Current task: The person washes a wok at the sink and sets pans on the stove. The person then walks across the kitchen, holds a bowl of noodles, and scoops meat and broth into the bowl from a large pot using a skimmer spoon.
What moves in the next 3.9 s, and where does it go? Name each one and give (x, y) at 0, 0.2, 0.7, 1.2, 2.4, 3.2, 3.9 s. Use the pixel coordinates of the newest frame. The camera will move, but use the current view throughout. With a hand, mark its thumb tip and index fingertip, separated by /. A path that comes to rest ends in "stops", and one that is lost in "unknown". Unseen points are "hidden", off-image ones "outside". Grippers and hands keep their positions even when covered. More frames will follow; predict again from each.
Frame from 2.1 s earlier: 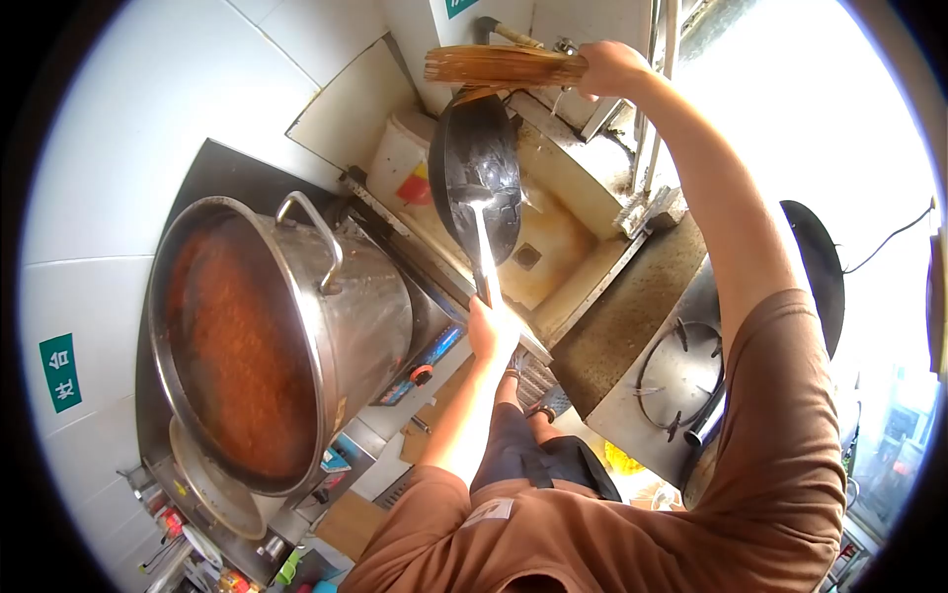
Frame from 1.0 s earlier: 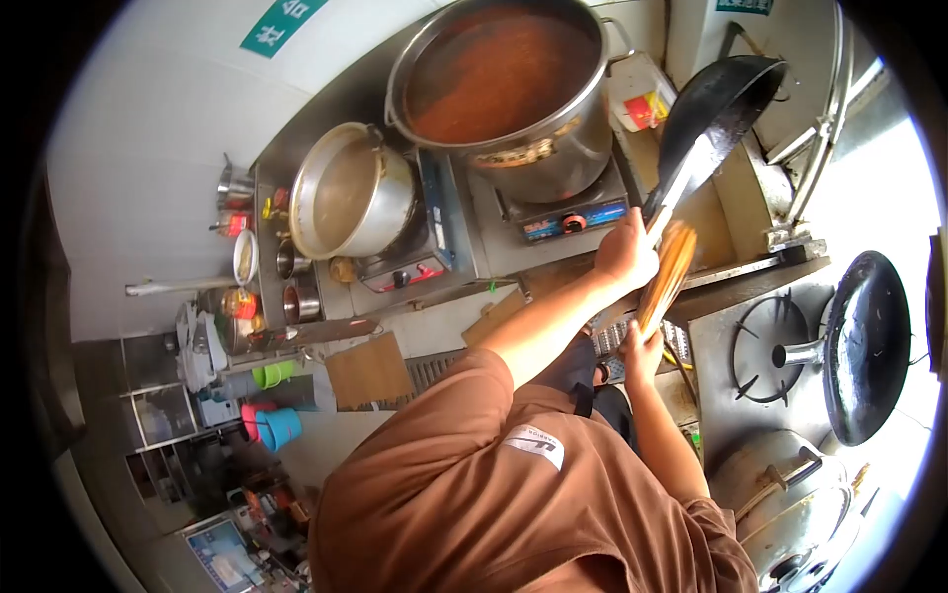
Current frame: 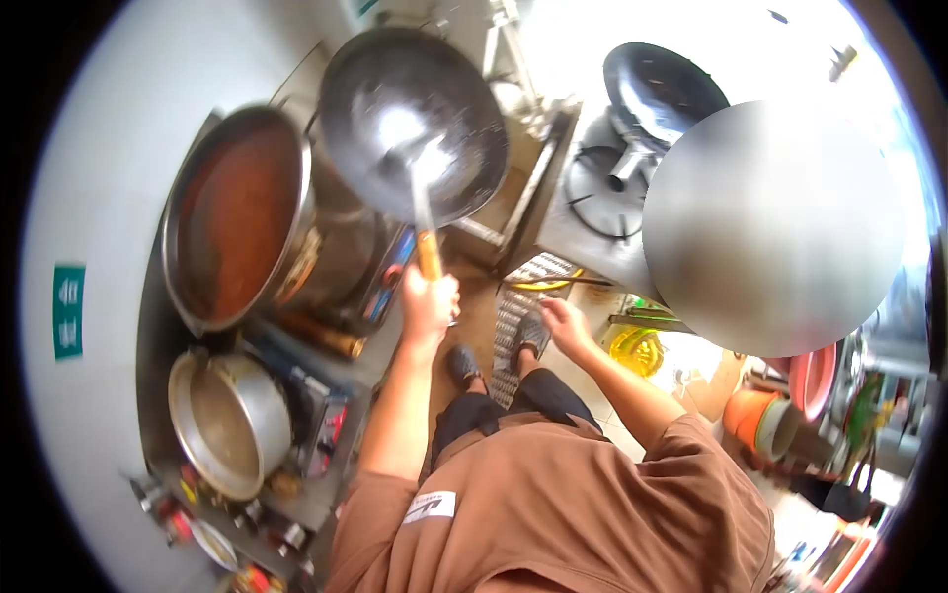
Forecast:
dark iron wok: (413, 126) (433, 123) (513, 103) (641, 120) (643, 117) (656, 130) (656, 130)
shiny black wok: (662, 98) (662, 98) (666, 96) (679, 55) (683, 84) (664, 100) (664, 100)
metal spatula with wooden handle: (422, 215) (436, 203) (499, 183) (629, 147) (631, 128) (622, 114) hidden
left hand: (451, 275)/(441, 270) (463, 278)/(462, 271) (514, 274)/(512, 261) (619, 187)/(622, 192) (624, 139)/(621, 120) (609, 148)/(601, 144) (484, 428)/(473, 428)
right hand: (545, 311)/(546, 300) (631, 229)/(621, 229) (649, 164)/(649, 168) (707, 179)/(704, 185) (692, 163)/(690, 172) (682, 164)/(661, 165) (563, 285)/(562, 300)

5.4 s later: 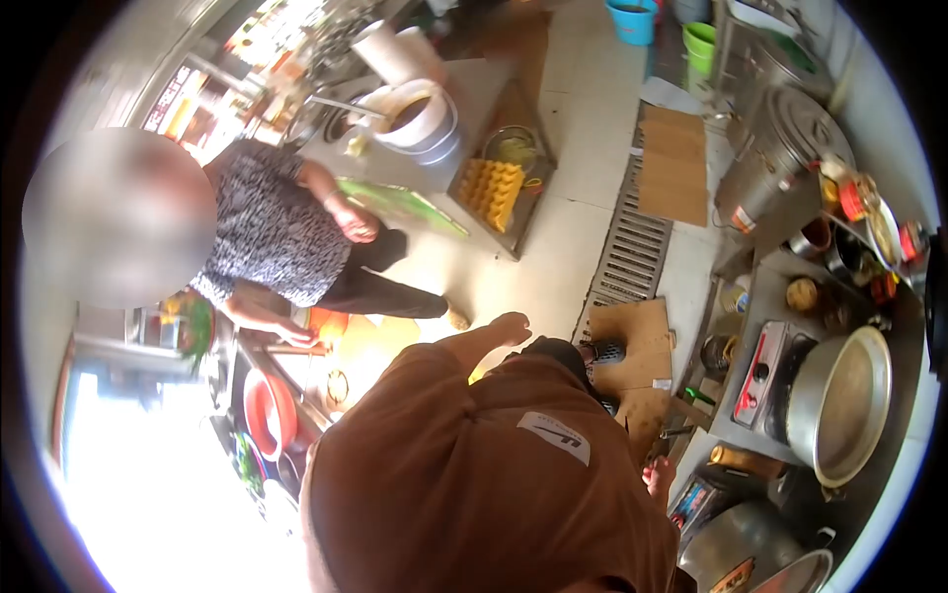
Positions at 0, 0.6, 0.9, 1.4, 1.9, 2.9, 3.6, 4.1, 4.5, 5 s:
left hand: (528, 334)/(525, 327) (517, 360)/(512, 356) (525, 346)/(518, 347) (538, 348)/(531, 349) (530, 347)/(521, 350) (570, 344)/(563, 341) (576, 254)/(569, 257) (513, 197)/(506, 207) (537, 170)/(530, 175) (672, 38)/(670, 43)
right hand: (656, 458)/(657, 459) (656, 451)/(656, 453) (645, 471)/(645, 474) (621, 484)/(618, 486) (636, 476)/(632, 479) (638, 485)/(630, 489) (660, 425)/(661, 429) (686, 268)/(686, 272) (700, 182)/(698, 186) (721, 167)/(718, 172)

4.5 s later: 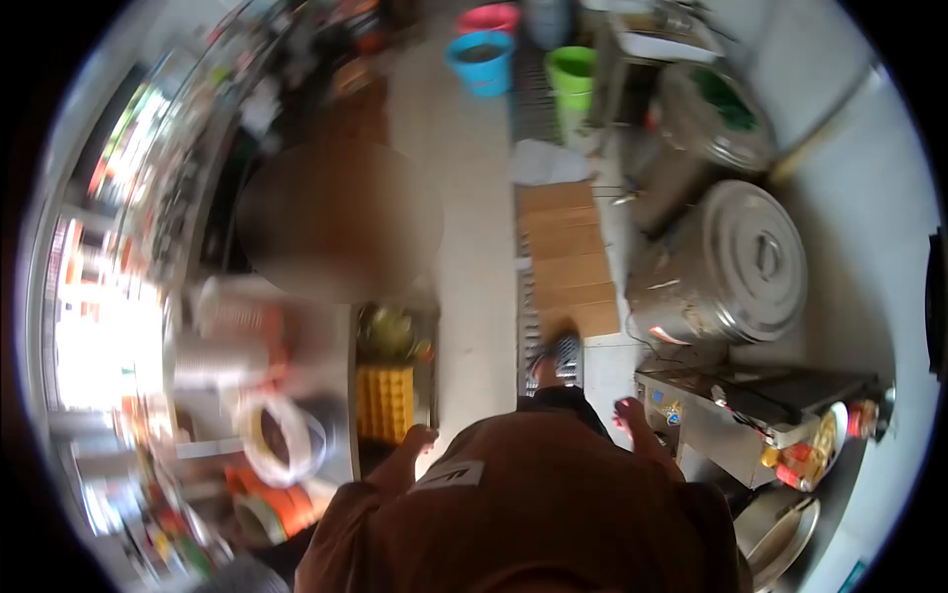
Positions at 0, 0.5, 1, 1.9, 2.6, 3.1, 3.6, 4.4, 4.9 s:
green cloth: (724, 98) (724, 98) (725, 95) (735, 105) (742, 104) (739, 108) (733, 115) hidden hidden
left hand: (438, 427)/(433, 439) (566, 183)/(563, 186) (726, 95)/(731, 92) (729, 97)/(735, 101) (732, 97)/(738, 102) (708, 91)/(721, 87) (596, 207)/(602, 209) (608, 491)/(607, 491) (594, 542)/(597, 538)
right hand: (617, 402)/(615, 407) (640, 358)/(636, 361) (564, 322)/(560, 325) (546, 274)/(541, 276) (555, 283)/(550, 284) (528, 316)/(524, 317) (459, 408)/(450, 397) (415, 477)/(415, 470) (419, 531)/(419, 525)

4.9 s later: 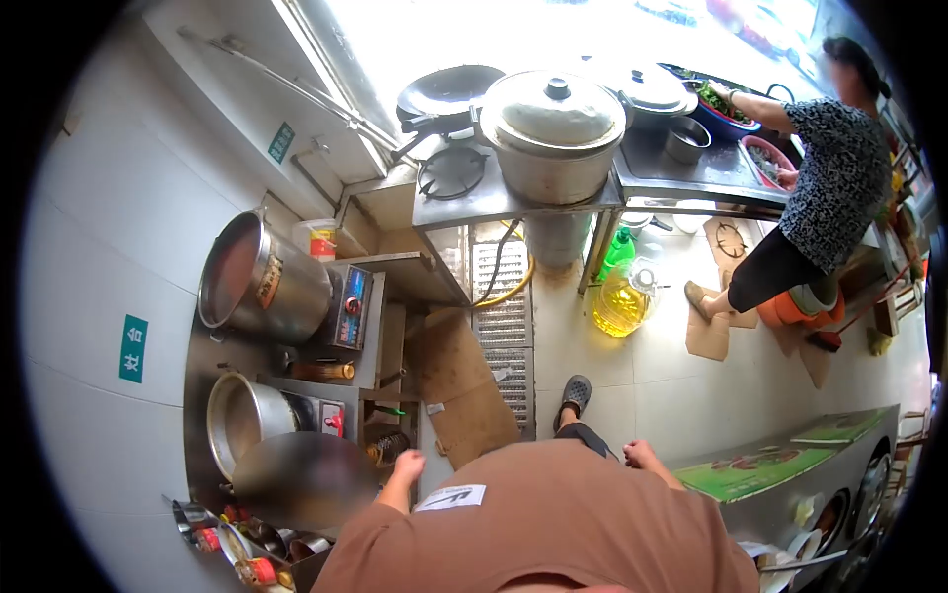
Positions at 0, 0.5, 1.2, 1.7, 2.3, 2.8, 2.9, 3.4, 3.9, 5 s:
plastic jug of yellow oil: (622, 304) (622, 304) (622, 304) (622, 304) (622, 304) (642, 294) (650, 290) (664, 264) (654, 266) (654, 266)
left hand: (423, 459)/(423, 457) (468, 404)/(464, 400) (448, 315)/(449, 314) (500, 327)/(496, 328) (517, 345)/(507, 348) (525, 363)/(516, 366) (522, 359)/(515, 362) (537, 349)/(530, 352) (541, 339)/(534, 343) (462, 402)/(460, 401)
right hand: (622, 449)/(622, 452) (645, 294)/(644, 300) (658, 380)/(657, 387) (665, 306)/(665, 312) (640, 292)/(640, 290) (657, 267)/(655, 270) (662, 263)/(660, 266) (671, 247)/(670, 249) (662, 285)/(662, 280) (631, 350)/(630, 353)

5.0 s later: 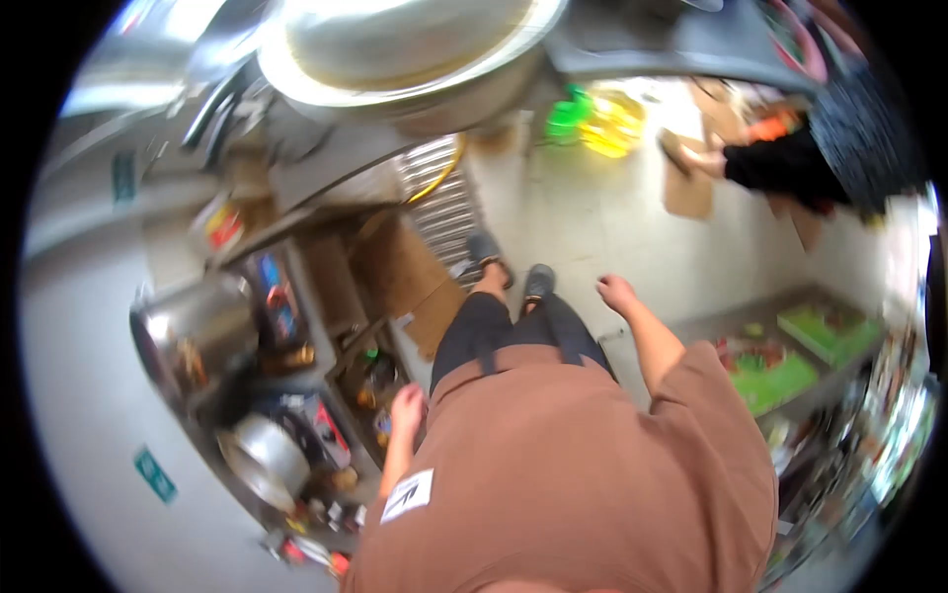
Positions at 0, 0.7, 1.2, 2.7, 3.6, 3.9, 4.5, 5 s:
red broom: hidden (845, 248) (845, 248) (845, 248) (896, 205) (914, 218) (900, 200) (885, 195)
left hand: (419, 391)/(418, 384) (397, 350)/(400, 340) (447, 323)/(444, 315) (826, 234)/(821, 232) (882, 234)/(877, 228) (886, 300)/(884, 302) (893, 293)/(888, 291) (887, 298)/(882, 296)
right hand: (599, 284)/(599, 283) (580, 398)/(580, 394) (611, 398)/(608, 396) (861, 319)/(858, 319) unknown

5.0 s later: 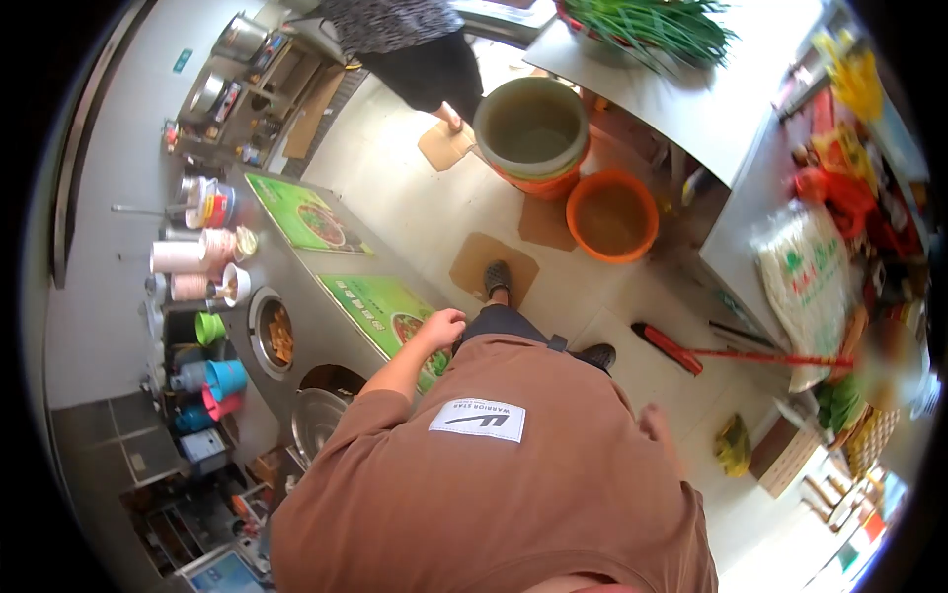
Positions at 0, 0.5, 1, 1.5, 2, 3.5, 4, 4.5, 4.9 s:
left hand: (463, 324)/(464, 319) (385, 269)/(388, 265) (364, 284)/(368, 288) (301, 184)/(305, 186) (304, 200)/(309, 203) (267, 127)/(270, 129) (258, 137)/(261, 141) (253, 118)/(257, 121) (241, 117)/(244, 117)
right hand: (643, 411)/(643, 410) (584, 267)/(587, 266) (529, 198)/(533, 200) (398, 123)/(404, 127) (398, 118)/(406, 123) (316, 88)/(322, 90) (309, 52)/(314, 53) (319, 57)/(324, 59) (298, 63)/(304, 66)

